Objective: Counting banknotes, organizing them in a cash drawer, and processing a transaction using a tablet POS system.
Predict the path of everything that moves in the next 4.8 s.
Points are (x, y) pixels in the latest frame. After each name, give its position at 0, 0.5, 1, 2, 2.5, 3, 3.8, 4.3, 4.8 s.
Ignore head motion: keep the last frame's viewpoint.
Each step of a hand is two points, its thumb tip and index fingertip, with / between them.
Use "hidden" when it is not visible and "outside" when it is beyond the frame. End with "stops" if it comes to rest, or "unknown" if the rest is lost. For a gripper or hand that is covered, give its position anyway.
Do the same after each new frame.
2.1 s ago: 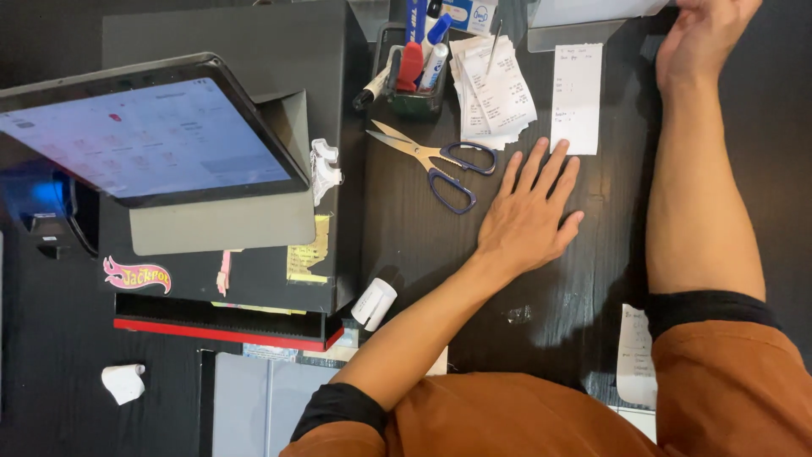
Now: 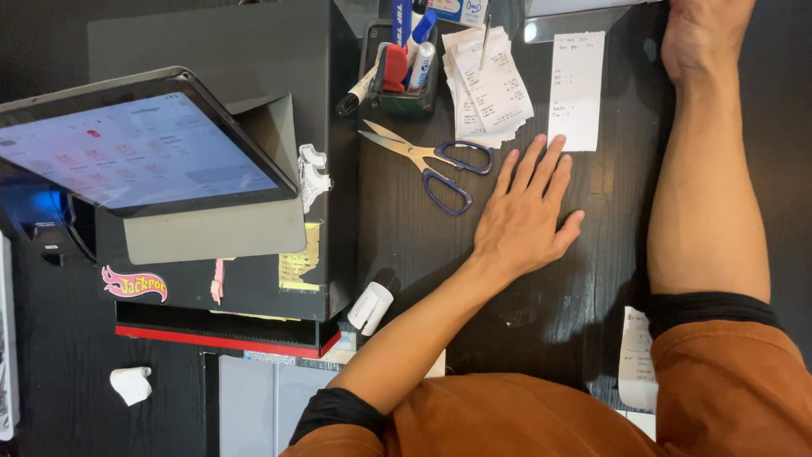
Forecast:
left hand: (580, 213)/(567, 158) (580, 213)/(569, 162) (576, 217)/(571, 169) (342, 431)/(351, 388) (33, 267)/(11, 254) (6, 169)/(6, 107) (50, 168)/(13, 110) (42, 168)/(1, 116) (33, 178)/outside

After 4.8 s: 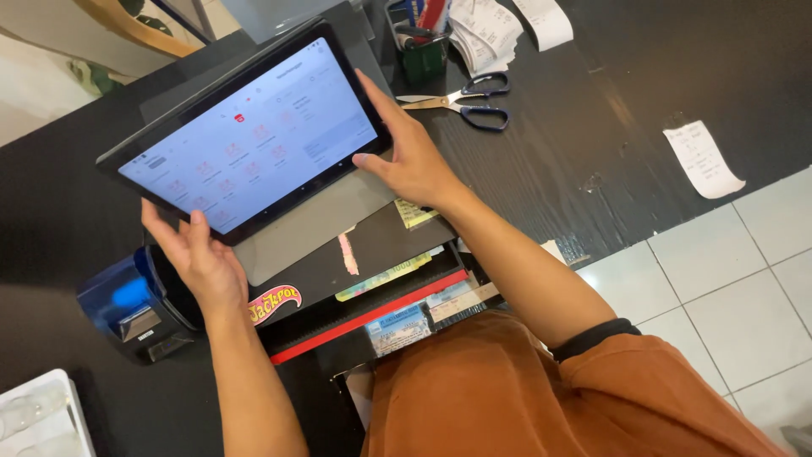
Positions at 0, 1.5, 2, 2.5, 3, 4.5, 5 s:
left hand: (197, 212)/(147, 187) (221, 194)/(175, 165) stops
right hand: (356, 157)/(360, 73) (372, 154)/(386, 80) (357, 159)/(378, 78) (319, 176)/(317, 93) (370, 137)/(386, 81) (388, 134)/(389, 116) (361, 135)/(371, 110)

